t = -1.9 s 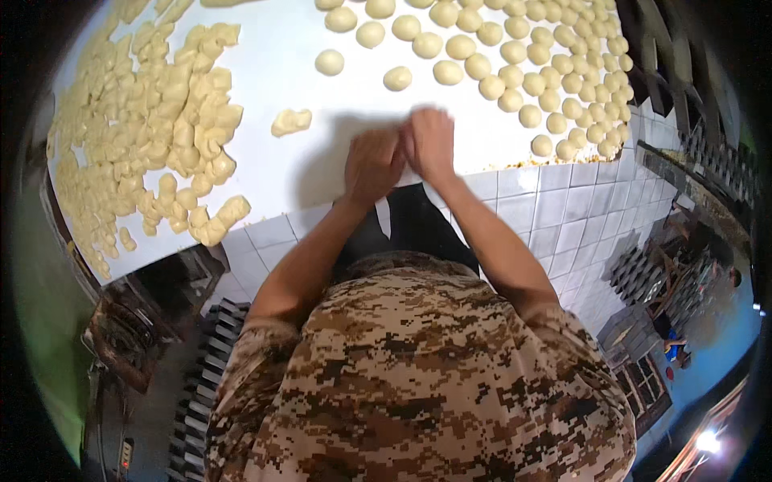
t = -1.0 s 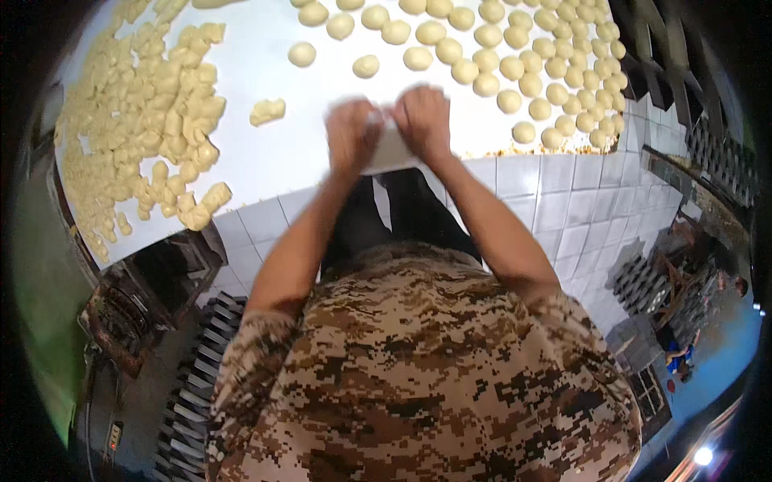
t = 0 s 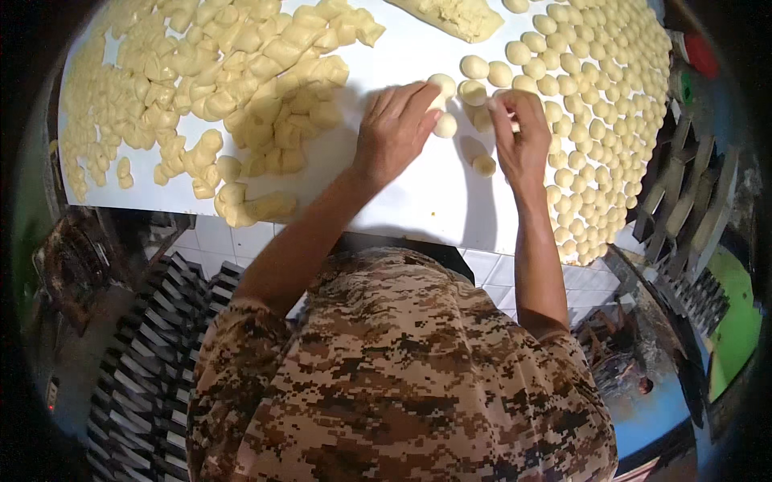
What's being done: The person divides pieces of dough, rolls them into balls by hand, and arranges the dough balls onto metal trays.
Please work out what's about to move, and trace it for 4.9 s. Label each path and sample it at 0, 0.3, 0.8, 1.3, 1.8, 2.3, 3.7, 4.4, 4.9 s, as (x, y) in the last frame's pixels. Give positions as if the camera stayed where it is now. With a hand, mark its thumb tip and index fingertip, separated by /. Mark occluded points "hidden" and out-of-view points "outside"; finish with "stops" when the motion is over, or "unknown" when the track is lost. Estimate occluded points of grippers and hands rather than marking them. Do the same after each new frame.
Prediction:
pale dough ball: (442, 87) (420, 96) stops
small pale dough piece: (379, 149) (375, 146) (379, 148) (391, 149) (394, 215) (385, 147) (414, 178) (429, 196) (415, 221)
small pale dough piece: (277, 205) (277, 205) (310, 198) (481, 188) (458, 226) (495, 188) (471, 191) (490, 173) (464, 142)
left hand: (433, 130)/(434, 102) (346, 219)/(334, 196) (297, 206)/(271, 181) (397, 164)/(397, 144) (405, 210)/(405, 206) (406, 160)/(397, 154) (419, 174)/(419, 167) (435, 201)/(435, 190) (428, 233)/(428, 220)
right hand: (487, 107)/(496, 103) (377, 166)/(381, 155) (332, 195)/(322, 169) (452, 183)/(468, 182) (442, 212)/(455, 213) (461, 190)/(477, 188) (437, 196)/(452, 189) (489, 181)/(495, 167) (487, 181)/(490, 176)

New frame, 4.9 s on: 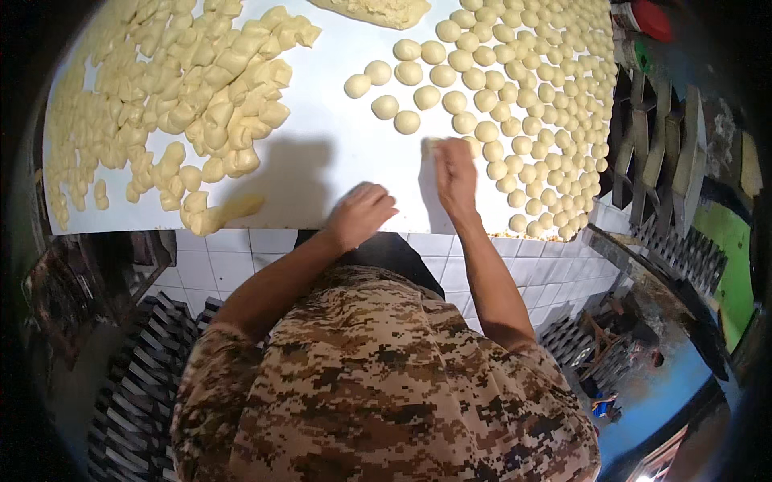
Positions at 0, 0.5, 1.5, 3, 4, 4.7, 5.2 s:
small pale dough piece: (369, 205) (333, 201) (391, 203) (412, 168) stops
pale dough ball: (434, 148) (442, 207) (430, 199) hidden (440, 129) stops
folded lump of dough: (199, 216) (199, 216) (199, 216) (210, 206) (293, 228) (342, 120) (342, 120)
pale dough ball: hidden hidden hidden hidden hidden (399, 224) (358, 179)
pale dough ball: hidden hidden hidden hidden (383, 257) (418, 236) (459, 206)
left hand: (390, 222)/(388, 208) (360, 194)/(356, 186) (412, 223)/(410, 194) (226, 212)/(191, 209) (273, 251)/(275, 201) (404, 196)/(409, 174) (384, 183)/(380, 175)
right hand: (440, 157)/(441, 152) (412, 206)/(424, 195) (409, 188)/(430, 168) (300, 255)/(303, 247) (374, 252)/(353, 229) (411, 230)/(415, 200) (437, 203)/(447, 196)

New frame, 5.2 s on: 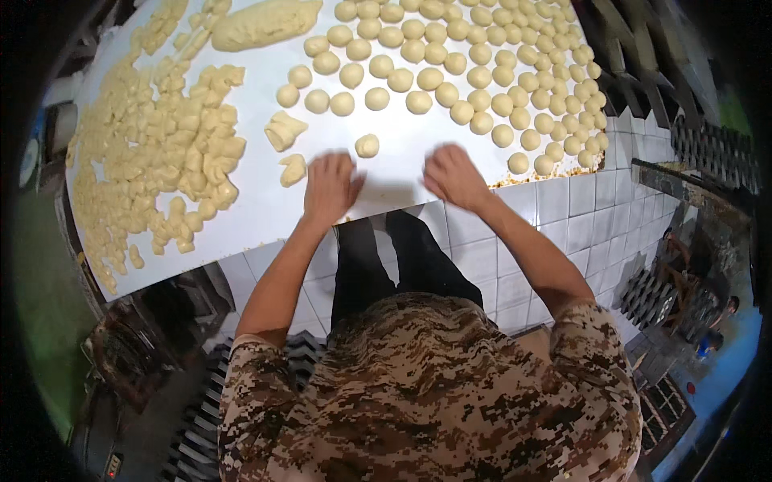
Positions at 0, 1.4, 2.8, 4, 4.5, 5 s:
folded lump of dough: (285, 130) (285, 130) (285, 130) (282, 127) (371, 201) (347, 213)
pale dough ball: (332, 176) (346, 167) (354, 179) (262, 77) stops
pale dough ball: (446, 169) (437, 140) (427, 155) (312, 105) hidden hidden
pale dough ball: hidden hidden hidden hidden (417, 178) (450, 199)
left hand: (359, 171)/(351, 165) (362, 175)/(358, 174) (369, 179)/(364, 171) (293, 136)/(272, 121) (331, 205)/(332, 193) (366, 203)/(362, 201)
right hand: (421, 173)/(429, 162) (409, 157)/(421, 147) (406, 175)/(416, 164) (320, 112)/(316, 96) (410, 188)/(408, 166) (423, 202)/(432, 190)

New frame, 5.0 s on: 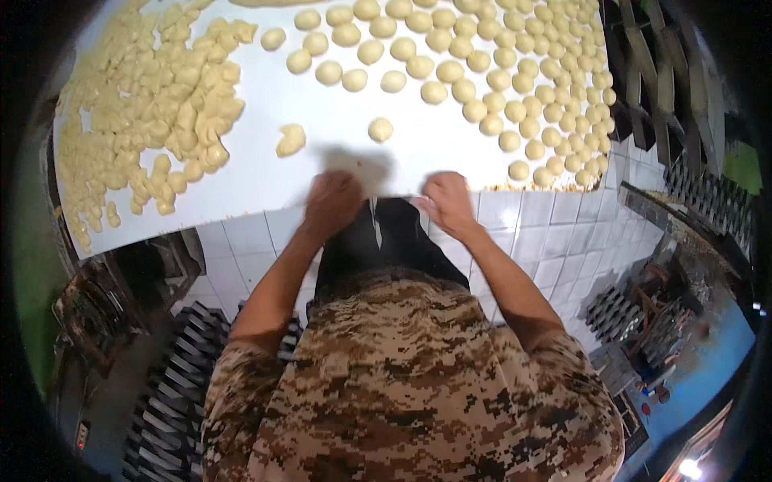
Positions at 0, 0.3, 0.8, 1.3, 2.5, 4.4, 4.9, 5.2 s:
small pale dough piece: (380, 129) (380, 129) (380, 129) (380, 129) (380, 129) (416, 153) (412, 121) (420, 126)
folded lump of dough: (337, 190) (343, 190) (333, 146) (326, 185) (339, 180) (263, 87) stops
small pale dough piece: (289, 141) (289, 141) (289, 141) (289, 141) (289, 141) (298, 190) (336, 131) (314, 136)
pale dough ball: (443, 192) (434, 191) (448, 135) (448, 178) (433, 174) (272, 58) stops
left hand: (357, 183)/(354, 180) (360, 176)/(356, 172) (354, 154)/(350, 150) (353, 177)/(349, 170) (358, 174)/(352, 164) (314, 180)/(305, 172) (360, 133)/(352, 133) (338, 138)/(333, 130)
right hand: (416, 190)/(426, 179) (409, 185)/(423, 180) (410, 145)/(429, 140) (415, 177)/(429, 167) (413, 166)/(416, 156) (405, 167)/(411, 151) (379, 127)/(394, 117) (388, 138)/(402, 127)

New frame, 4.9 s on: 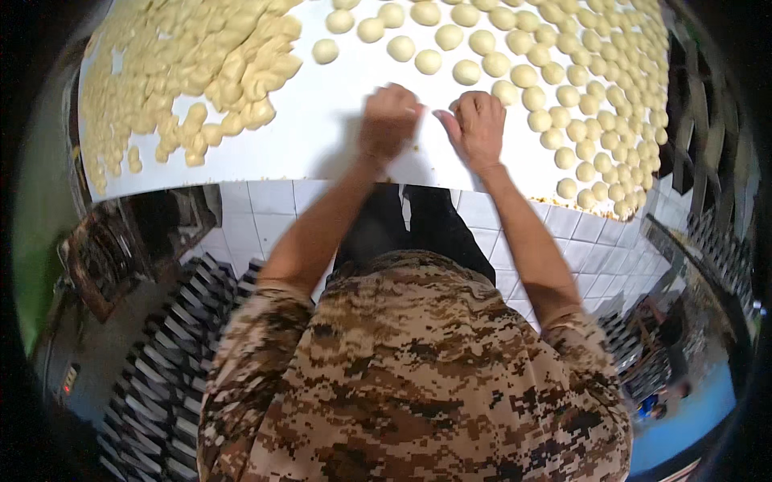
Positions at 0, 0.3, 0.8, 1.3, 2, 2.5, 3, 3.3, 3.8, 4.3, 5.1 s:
small pale dough piece: (474, 117) (481, 124) (474, 162) (455, 94) stops
small pale dough piece: (393, 111) (369, 110) (374, 157) (347, 137) (371, 93) stops
small pale dough piece: hidden hidden (260, 112) (260, 112) (300, 146) (499, 136) (484, 182) (481, 164) (520, 143) outside hidden
small pale dough piece: hidden hidden (233, 124) (233, 124) (238, 122) (369, 125) (398, 170) (417, 165) (397, 140) outside hidden
left hand: (418, 117)/(409, 116) (394, 118)/(390, 109) (398, 158)/(393, 149) (368, 140)/(370, 124) (269, 124)/(264, 113) (401, 139)/(391, 125) (415, 172)/(415, 164) (437, 172)/(433, 165) (417, 163)/(419, 150) outside (416, 179)/(410, 168)
right hand: (440, 116)/(457, 109) (446, 129)/(463, 121) (460, 168)/(466, 152) (461, 113)/(474, 93) (319, 155)/(326, 138) (470, 127)/(487, 126) (455, 177)/(469, 173) (451, 162)/(464, 156) (501, 133)/(509, 131) outside (465, 173)/(477, 172)

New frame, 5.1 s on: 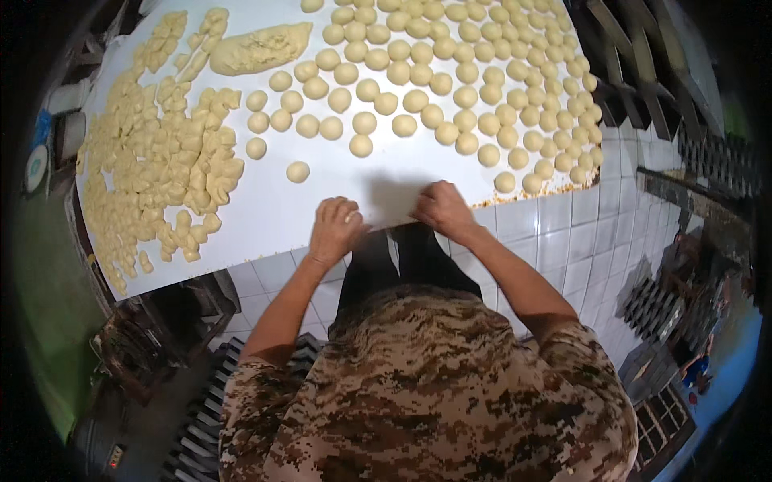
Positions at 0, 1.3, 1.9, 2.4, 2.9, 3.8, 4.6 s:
pale dough ball: (435, 202) (448, 196) (355, 213) (350, 179) (284, 144) hidden hidden
pale dough ball: (344, 217) (355, 215) (318, 219) hidden hidden hidden hidden
small pale dough piece: hidden hidden hidden hidden (206, 213) (296, 193) (311, 232)
small pale dough piece: hidden hidden hidden hidden hidden (383, 168) (382, 212)
left hand: (367, 227)/(357, 219) (372, 217)/(369, 207) (343, 224)/(322, 200) (311, 255)/(300, 242) (224, 215)/(202, 211) (319, 189)/(309, 185) (318, 222)/(313, 224)
right hand: (408, 206)/(420, 202) (442, 202)/(442, 183) (352, 224)/(353, 206) (326, 187)/(337, 179) (284, 155)/(278, 138) (354, 176)/(368, 167) (362, 212)/(374, 203)

